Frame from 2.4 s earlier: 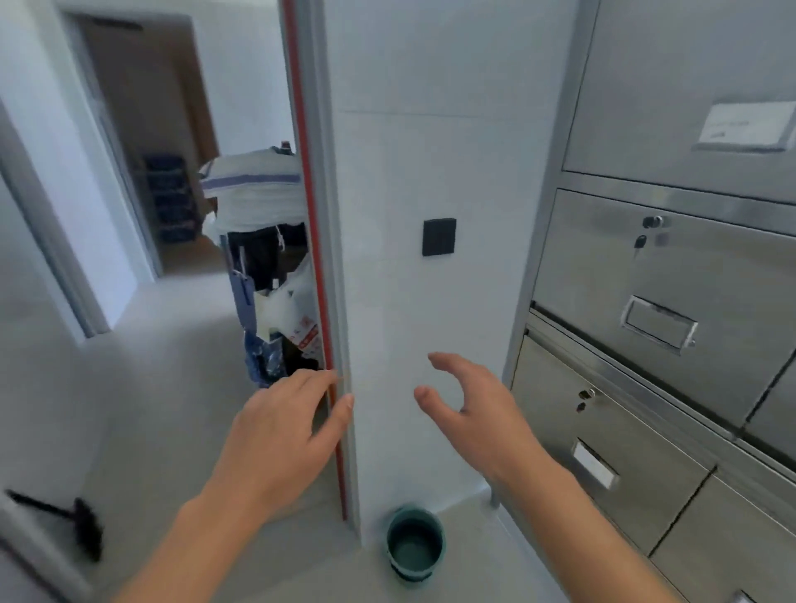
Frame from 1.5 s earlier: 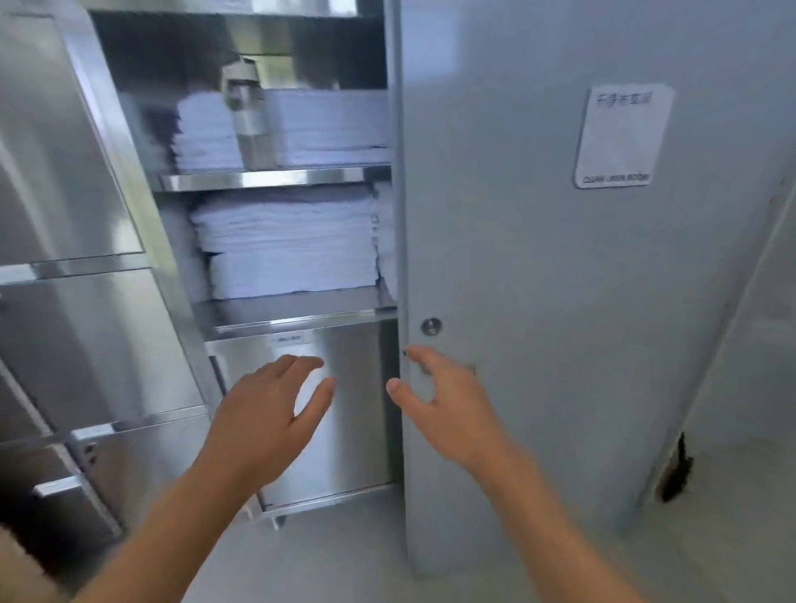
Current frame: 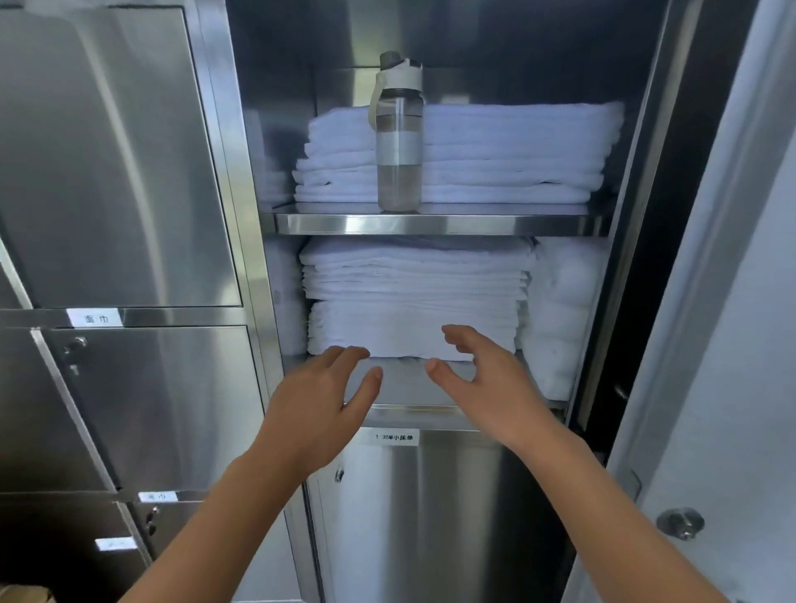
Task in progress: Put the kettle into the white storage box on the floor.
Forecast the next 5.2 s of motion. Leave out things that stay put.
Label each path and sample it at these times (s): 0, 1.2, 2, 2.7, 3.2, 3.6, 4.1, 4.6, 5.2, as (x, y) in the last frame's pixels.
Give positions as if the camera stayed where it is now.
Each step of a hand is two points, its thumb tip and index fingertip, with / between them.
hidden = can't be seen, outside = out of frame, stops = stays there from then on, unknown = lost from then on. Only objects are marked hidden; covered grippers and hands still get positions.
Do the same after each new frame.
translucent water bottle with cream lid: (399, 137) (399, 137) (398, 141) (400, 141) (398, 165) (438, 259) (609, 342) hidden hidden
left hand: (374, 371)/(370, 356) (370, 172)/(366, 171) (365, 161)/(367, 160) (350, 169)/(349, 167) (345, 190)/(347, 185) (380, 271)/(386, 266) (525, 354)/(532, 344) outside unknown
right hand: (429, 358)/(442, 322) (411, 174)/(421, 155) (382, 158)/(410, 140) (384, 160)/(412, 145) (381, 194)/(413, 174) (418, 292)/(454, 261) (565, 392)/(641, 346) unknown

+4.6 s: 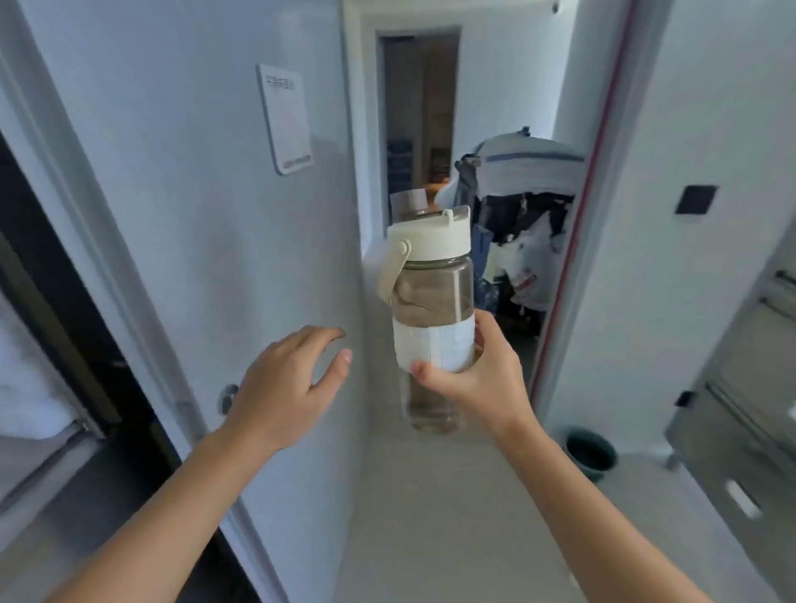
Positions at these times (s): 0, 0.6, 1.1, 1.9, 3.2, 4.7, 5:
translucent water bottle with cream lid: (432, 317) outside outside (784, 375) (683, 542) (614, 560) (615, 560)
left hand: (346, 350)/(343, 340) (773, 460)/(750, 435) (791, 436)/(765, 423) (713, 380)/(701, 382) (645, 556)/(637, 565) (610, 586)/(606, 596) (611, 587)/(606, 598)
right hand: (415, 371)/(446, 322) outside outside (755, 411)/(780, 405) (678, 575)/(690, 568) (614, 599)/(615, 572) (620, 595)/(620, 578)

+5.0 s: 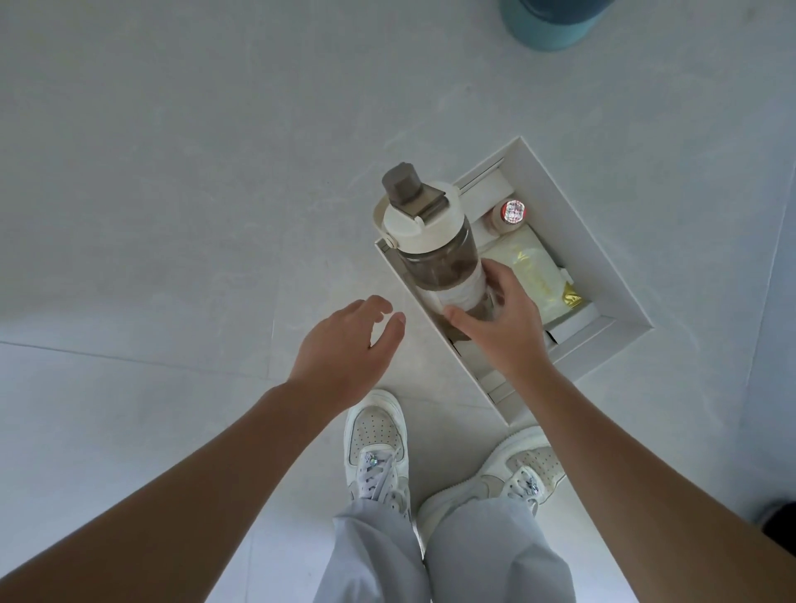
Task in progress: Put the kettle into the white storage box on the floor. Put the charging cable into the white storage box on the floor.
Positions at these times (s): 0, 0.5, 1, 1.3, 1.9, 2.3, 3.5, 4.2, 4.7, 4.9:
translucent water bottle with cream lid: (439, 257) (480, 294) (480, 294) (480, 294) hidden hidden hidden hidden hidden hidden
left hand: (399, 315)/(396, 317) (385, 289)/(379, 288) unknown
right hand: (441, 309)/(475, 264) (450, 260)/(479, 205) unknown

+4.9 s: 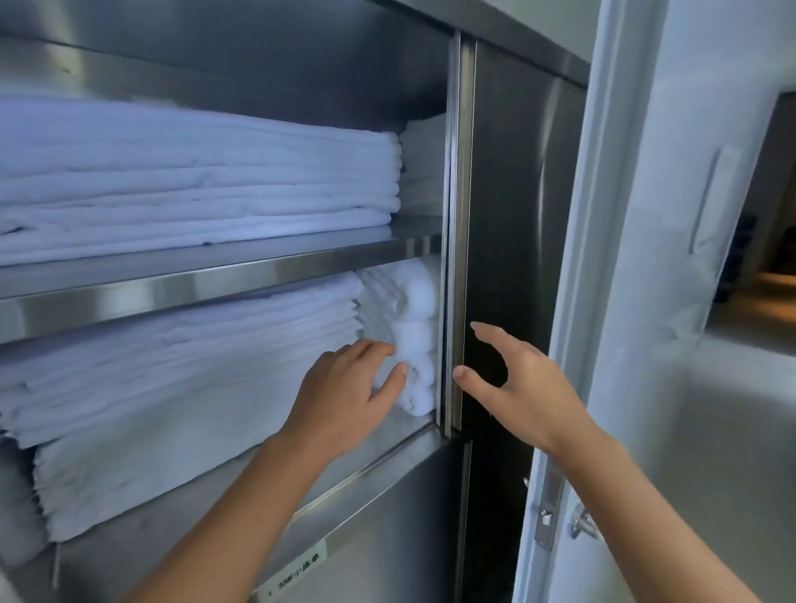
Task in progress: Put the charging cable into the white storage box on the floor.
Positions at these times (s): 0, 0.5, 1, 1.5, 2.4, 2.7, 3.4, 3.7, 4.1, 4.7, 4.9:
stainless steel sliding cabinet door: (516, 249) (516, 249) (516, 249) (516, 249) (516, 249) (516, 249) (516, 249) (494, 255) (466, 257) (402, 277) (389, 290)
left hand: (401, 367)/(393, 355) (379, 318)/(375, 314) (386, 382)/(379, 380) (405, 379)/(401, 380) (370, 388)/(364, 390) (376, 380)/(371, 382) (361, 377)/(358, 378) (360, 377)/(359, 378) (325, 412)/(323, 410) (217, 508)/(208, 507) (158, 575)/(152, 564)
right hand: (458, 367)/(474, 317) (419, 327)/(441, 284) (423, 374)/(447, 348) (436, 366)/(450, 349) (444, 356)/(458, 344) (444, 347)/(482, 319) (435, 348)/(478, 321) (420, 358)/(463, 330) (379, 377)/(427, 344) (289, 428)/(353, 377) (265, 439)/(338, 387)

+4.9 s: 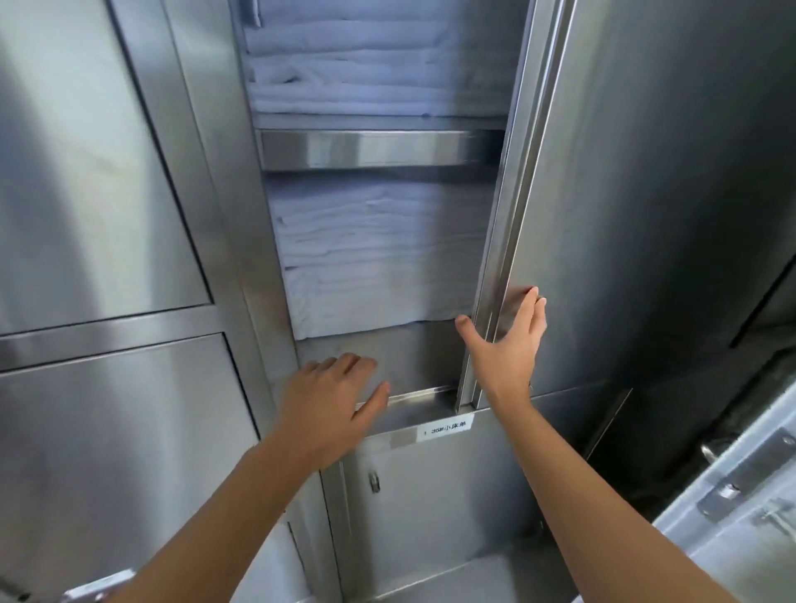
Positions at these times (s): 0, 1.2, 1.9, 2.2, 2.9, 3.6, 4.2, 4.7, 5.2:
stainless steel sliding cabinet door: (653, 187) (541, 159) (437, 163) (451, 182) (451, 182) (451, 182) hidden hidden hidden
left hand: (383, 385)/(371, 377) (234, 393)/(243, 383) (157, 404)/(180, 387) (171, 408)/(192, 390) (121, 445)/(127, 428) unknown
right hand: (459, 314)/(534, 287) (341, 354)/(372, 315) (250, 378)/(289, 325) (246, 383)/(289, 325) (204, 437)/(231, 378) unknown

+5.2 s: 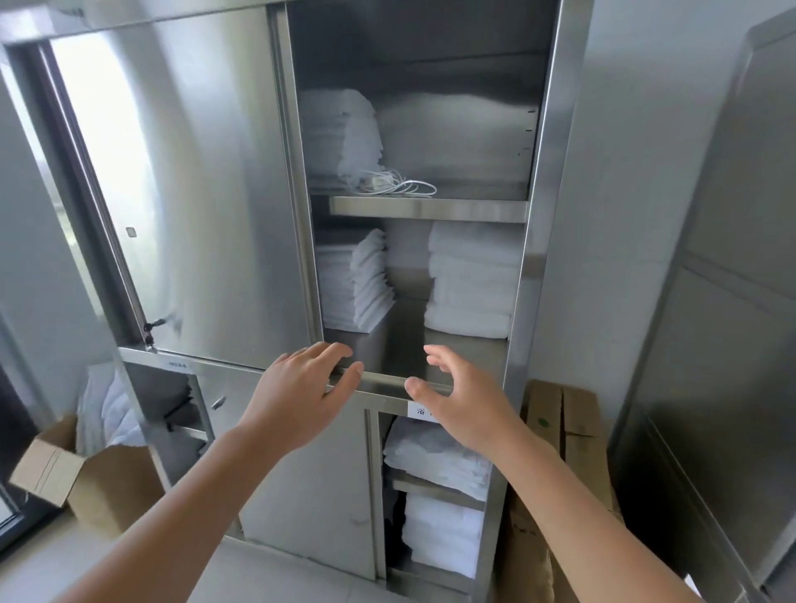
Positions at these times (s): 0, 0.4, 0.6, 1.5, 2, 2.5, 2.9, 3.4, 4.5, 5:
white charging cable with plug: (389, 185) (389, 185) (389, 185) (389, 185) (372, 185) (379, 187) (393, 189) (397, 194) (359, 371) (351, 389)
left hand: (358, 366)/(351, 356) (365, 247)/(363, 246) (345, 213)/(344, 215) (357, 195)/(358, 198) (354, 181)/(355, 187) (347, 185)/(348, 191) (346, 198)/(348, 209) (355, 201)/(358, 212) (292, 326)/(298, 327) (295, 371)/(289, 363)
right hand: (410, 375)/(424, 340) (419, 258)/(434, 228) (400, 221)/(416, 194) (364, 180)/(373, 153) (360, 193)/(361, 179) (371, 204)/(374, 181) (393, 204)/(393, 176) (397, 190)/(405, 182) (344, 345)/(375, 357) (346, 367)/(359, 369)

